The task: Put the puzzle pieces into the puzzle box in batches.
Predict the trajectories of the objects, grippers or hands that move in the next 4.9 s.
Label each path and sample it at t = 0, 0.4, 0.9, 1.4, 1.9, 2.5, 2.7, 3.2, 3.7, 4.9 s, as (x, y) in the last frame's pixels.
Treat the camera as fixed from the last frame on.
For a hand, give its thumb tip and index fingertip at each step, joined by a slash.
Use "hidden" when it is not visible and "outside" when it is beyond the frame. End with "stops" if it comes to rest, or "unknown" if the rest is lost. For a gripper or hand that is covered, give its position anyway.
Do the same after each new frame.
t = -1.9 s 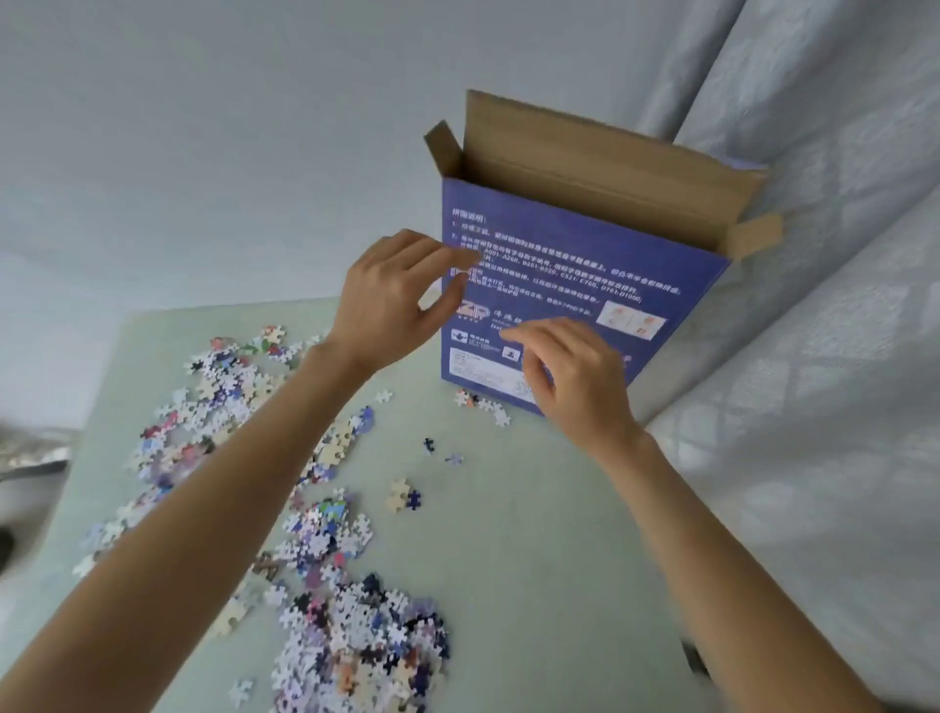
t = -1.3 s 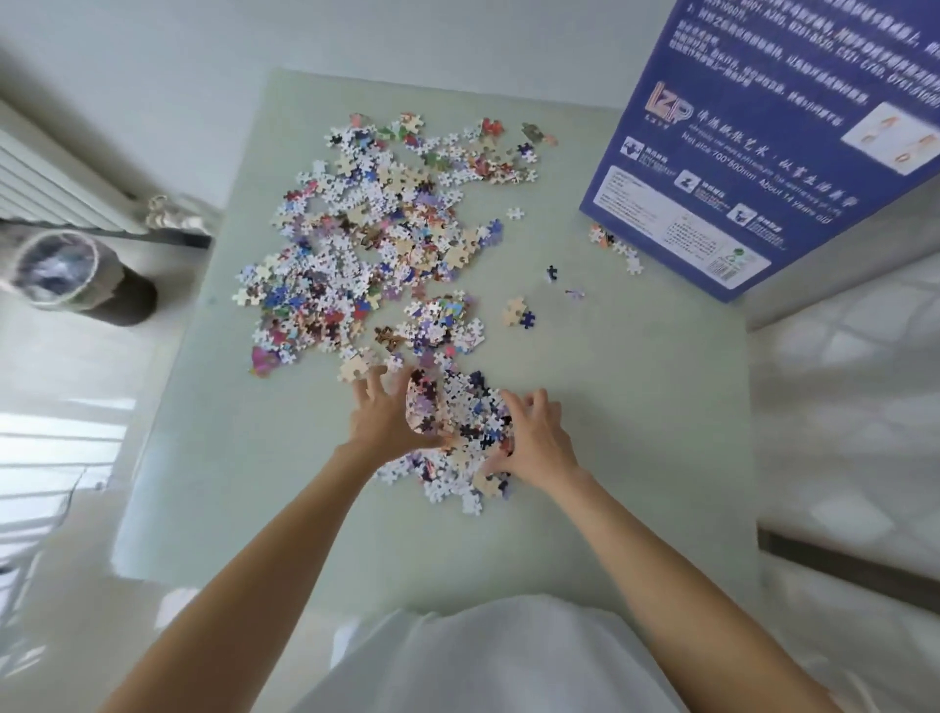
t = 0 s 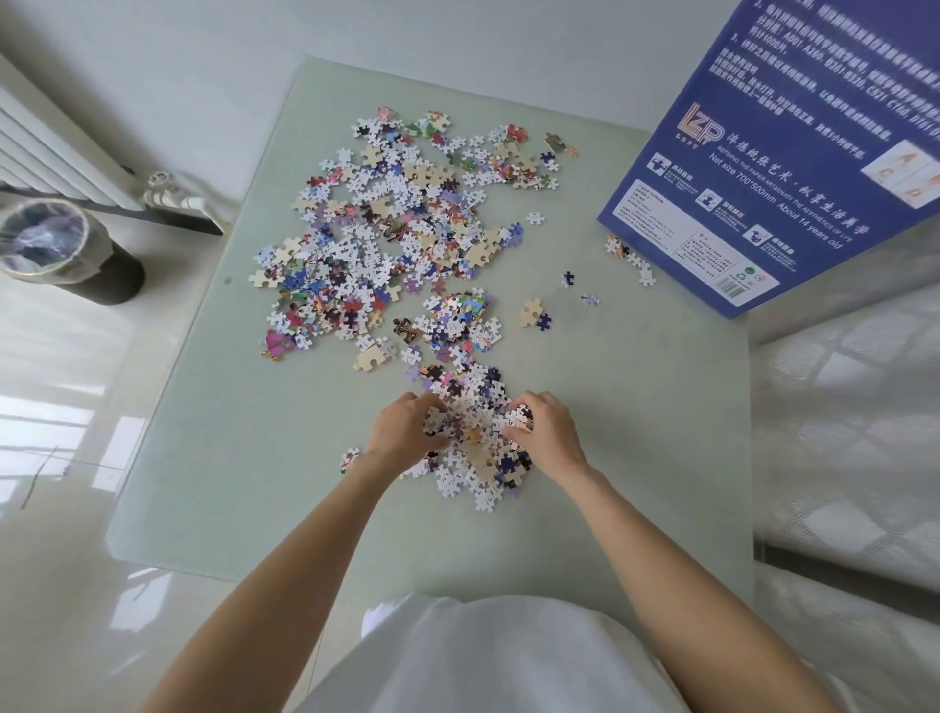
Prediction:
handful of puzzle pieces: (436, 420) (436, 422) (433, 377) (750, 78) outside outside outside hidden hidden hidden
handful of puzzle pieces: (519, 418) (521, 424) (570, 388) outside outside hidden hidden hidden hidden hidden
left hand: (451, 436)/(442, 405) (451, 438)/(445, 410) (449, 389)/(441, 364) (751, 104)/(757, 60) outside outside outside outside (484, 312)/(481, 281) (458, 430)/(456, 372)
right hand: (504, 427)/(512, 411) (504, 429)/(505, 420) (551, 389)/(553, 386) outside outside outside outside outside/(935, 14) (628, 292)/(642, 266) (463, 431)/(485, 391)

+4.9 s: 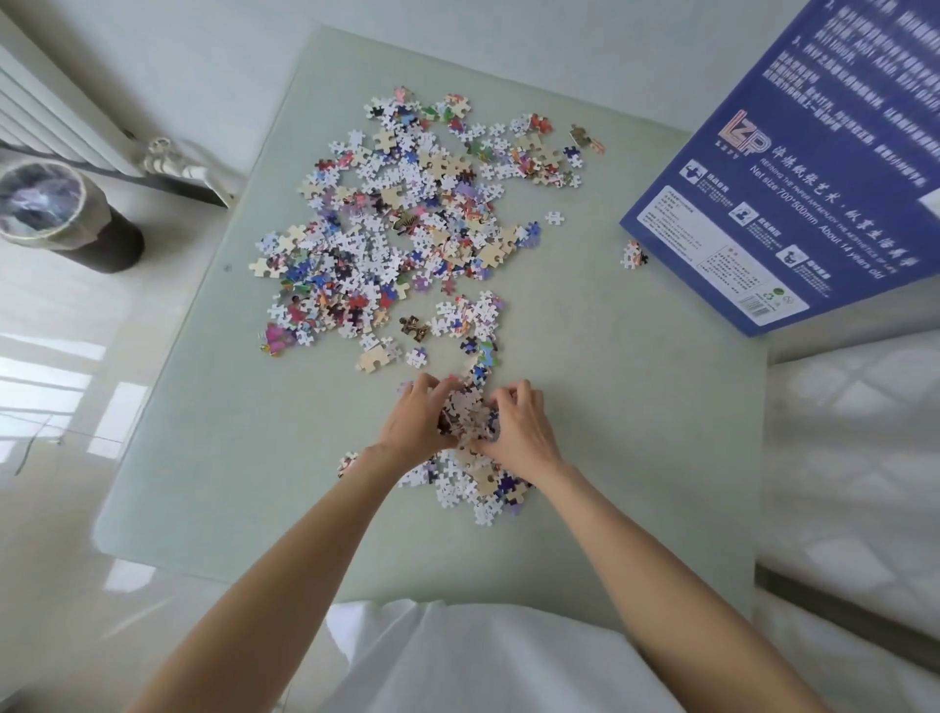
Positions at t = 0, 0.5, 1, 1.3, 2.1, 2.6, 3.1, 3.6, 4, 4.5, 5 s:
handful of puzzle pieces: hidden (433, 405) (409, 407) (401, 406) (536, 317) outside outside outside hidden hidden hidden
handful of puzzle pieces: hidden (469, 429) (463, 432) (471, 428) (797, 268) outside hidden hidden hidden hidden hidden
left hand: (461, 440)/(462, 379) (440, 417)/(439, 391) (418, 416)/(415, 395) (410, 417)/(405, 398) (544, 334)/(546, 312) outside outside outside outside (739, 103)/(740, 106) (459, 330)/(454, 289)
right hand: (466, 440)/(491, 399) (447, 455)/(476, 402) (448, 451)/(472, 420) (458, 435)/(470, 419) (759, 275)/(767, 261) outside outside outside outside (805, 181)/(785, 167) (616, 274)/(621, 248)

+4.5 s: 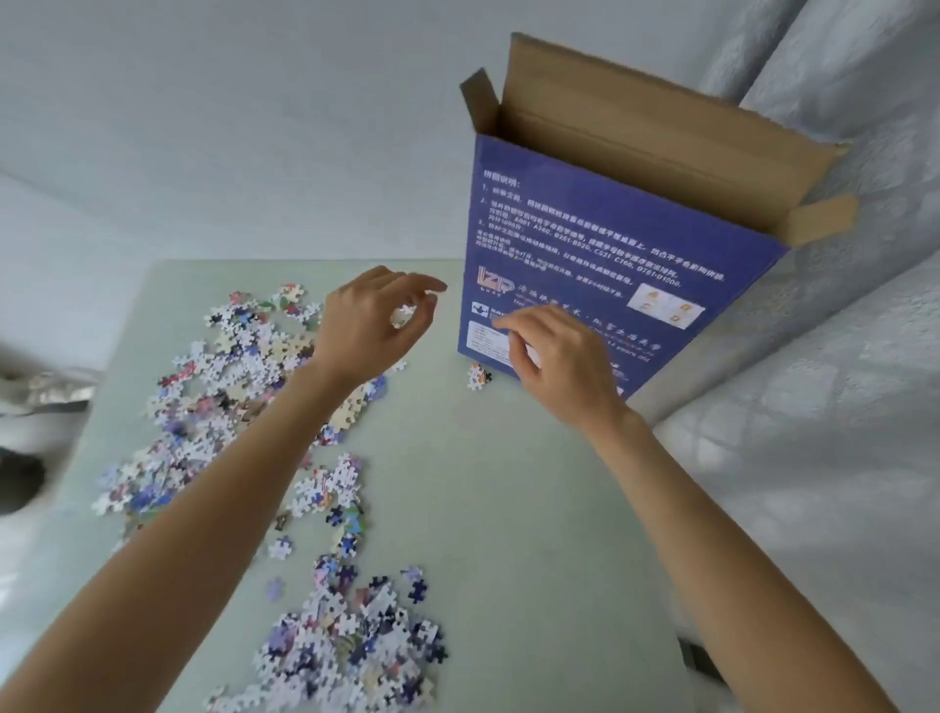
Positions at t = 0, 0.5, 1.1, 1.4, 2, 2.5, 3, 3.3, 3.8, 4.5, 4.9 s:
handful of puzzle pieces: hidden hidden hidden hidden hidden (320, 649) (312, 649) (277, 638) (447, 247) (574, 130) hidden
handful of puzzle pieces: hidden hidden hidden hidden hidden (352, 638) (376, 613) (386, 591) (642, 145) (650, 147) hidden
left hand: (430, 291)/(442, 287) (317, 508)/(307, 466) (324, 628)/(311, 562) outside/(246, 643) (319, 689)/(309, 622) (319, 670)/(318, 629) (316, 664)/(311, 633) (296, 648)/(293, 619) (465, 262)/(463, 244) (572, 131)/(565, 133) (566, 140)/(568, 136)
right hand: (518, 326)/(501, 317) (465, 399)/(465, 373) (373, 649)/(375, 554) (349, 697)/(375, 595) (332, 670)/(344, 613) (328, 662)/(347, 607) (360, 625)/(387, 596) (376, 597)/(400, 581) (609, 149)/(650, 123) (662, 135)/(662, 143) (643, 161)/(645, 143)

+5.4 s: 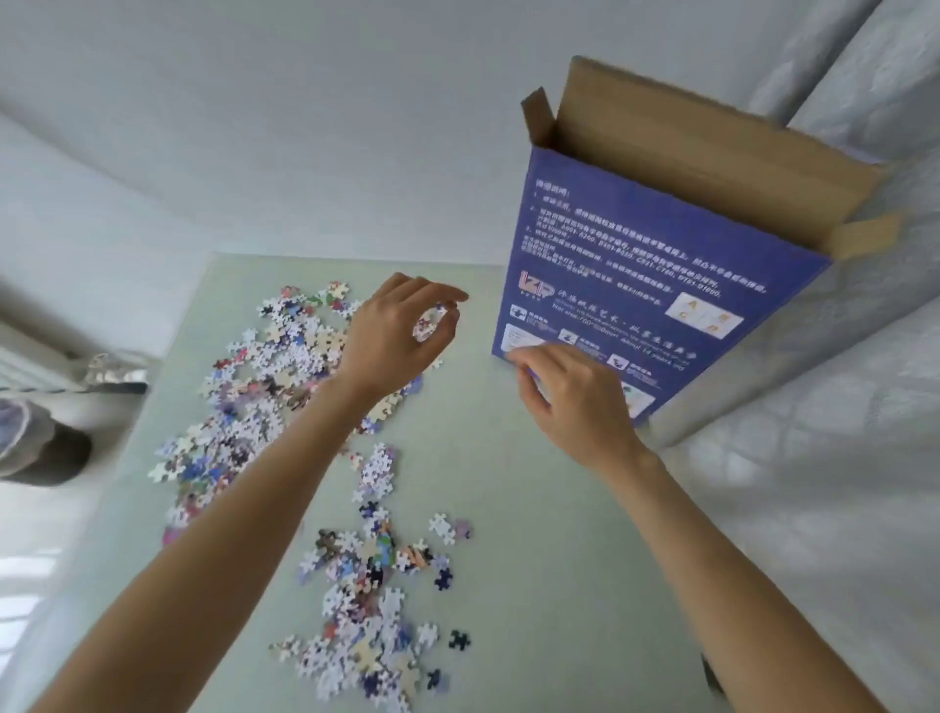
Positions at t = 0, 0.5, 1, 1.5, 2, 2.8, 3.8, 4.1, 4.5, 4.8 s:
handful of puzzle pieces: hidden hidden hidden (349, 586) (355, 590) (326, 580) (545, 210) (643, 121) (641, 153) (618, 153)
handful of puzzle pieces: hidden hidden hidden (376, 570) (373, 575) (388, 558) (715, 147) (711, 182) hidden hidden
left hand: (454, 306)/(461, 297) (351, 582)/(313, 519) (364, 606)/(336, 535) (371, 627)/(345, 547) (369, 611)/(350, 565) (329, 589)/(321, 594) (555, 234)/(553, 218) (645, 143)/(620, 143) (657, 167)/(610, 166) (611, 153)/(640, 143)
right hand: (524, 361)/(513, 354) (399, 569)/(413, 519) (390, 494)/(354, 450) (369, 613)/(371, 531) (356, 617)/(364, 541) (373, 569)/(374, 554) (708, 145)/(707, 128) (690, 182)/(685, 171) (690, 179)/(682, 176) (692, 170)/(680, 169)

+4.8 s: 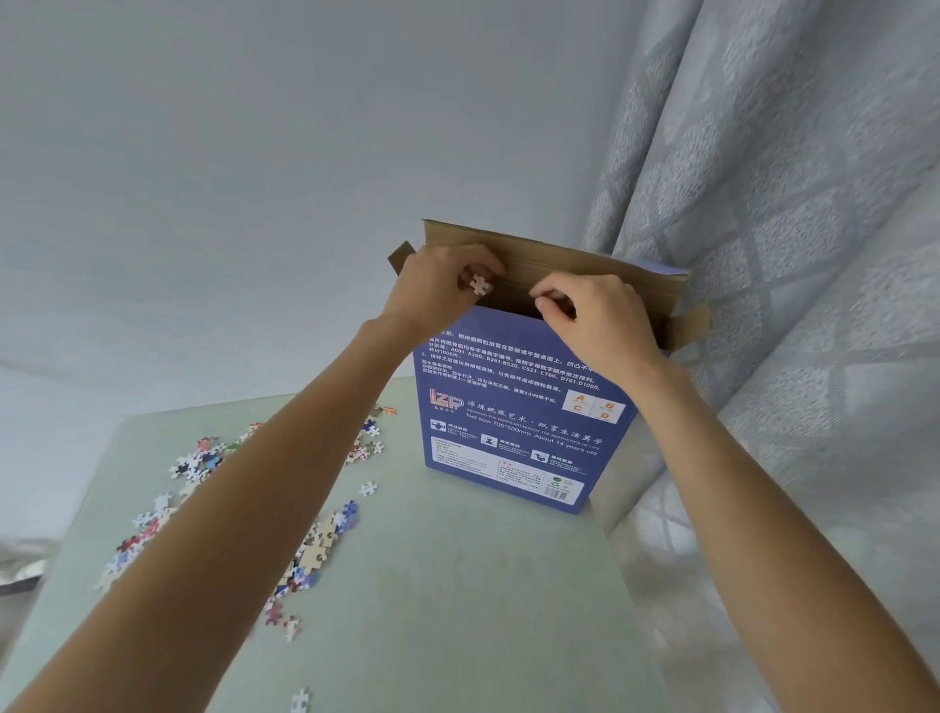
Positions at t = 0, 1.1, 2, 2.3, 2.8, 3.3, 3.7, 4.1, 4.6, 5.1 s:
pile of loose puzzle pieces: (308, 547) (308, 547) (191, 559) (213, 623) (228, 612) (238, 555) (250, 631) (259, 670) (255, 660) outside
left hand: (474, 286)/(496, 275) (260, 586)/(246, 554) (275, 575)/(260, 543) (267, 651)/(274, 643) (180, 523)/(160, 502) (223, 450)/(216, 430) (261, 544)/(263, 515) (206, 580)/(213, 557) (160, 543)/(153, 516) (298, 672)/(288, 609)
right hand: (539, 293)/(531, 292) (366, 544)/(350, 524) (302, 526)/(301, 506) (309, 637)/(316, 643) (302, 476)/(293, 466) (249, 437)/(246, 419) (272, 551)/(266, 523) (306, 490)/(301, 469) (270, 533)/(269, 511) (316, 682)/(313, 612)

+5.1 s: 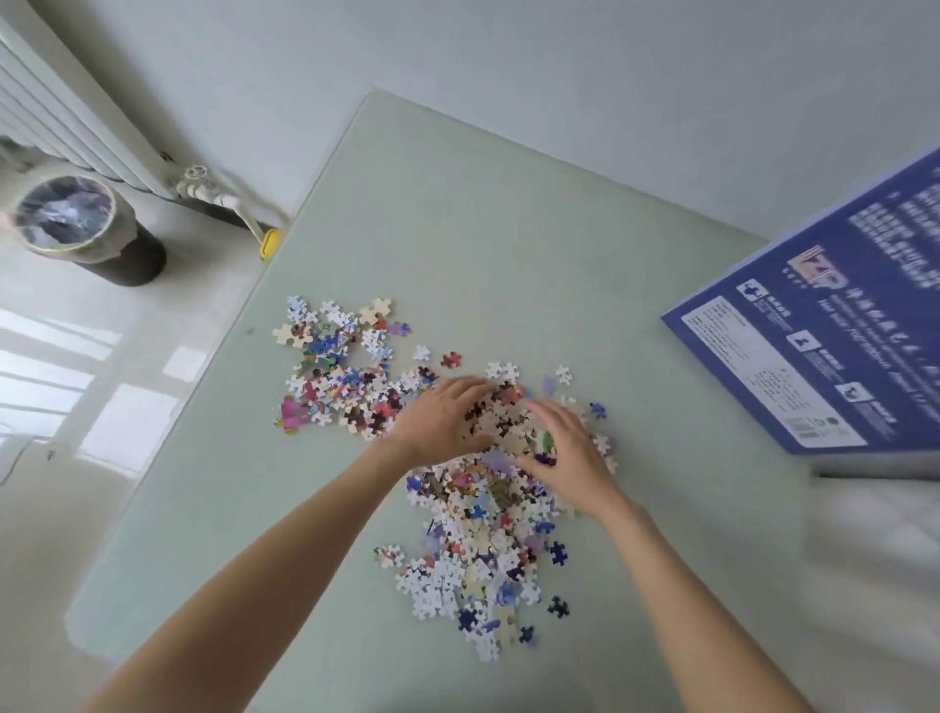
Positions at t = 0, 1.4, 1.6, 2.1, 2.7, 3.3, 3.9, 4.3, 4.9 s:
handful of puzzle pieces: hidden (436, 437) (432, 435) (654, 342) outside hidden hidden hidden hidden
handful of puzzle pieces: hidden (527, 448) (534, 452) (937, 393) outside hidden hidden hidden hidden
pile of loose puzzle pieces: (463, 470) (467, 504) (467, 504) (467, 504) (467, 504) (467, 504) (467, 504) (467, 504) (485, 498)
left hand: (501, 436)/(499, 377) (451, 451)/(443, 408) (442, 448)/(436, 415) (669, 338)/(684, 289) outside outside (756, 322)/(761, 320) (493, 429)/(487, 392) (499, 544)/(486, 445)
right hand: (509, 452)/(521, 394) (515, 453)/(526, 426) (527, 460)/(535, 431) (910, 403)/(928, 383) outside outside (803, 410)/(788, 388) (676, 412)/(694, 383) (512, 526)/(530, 441)

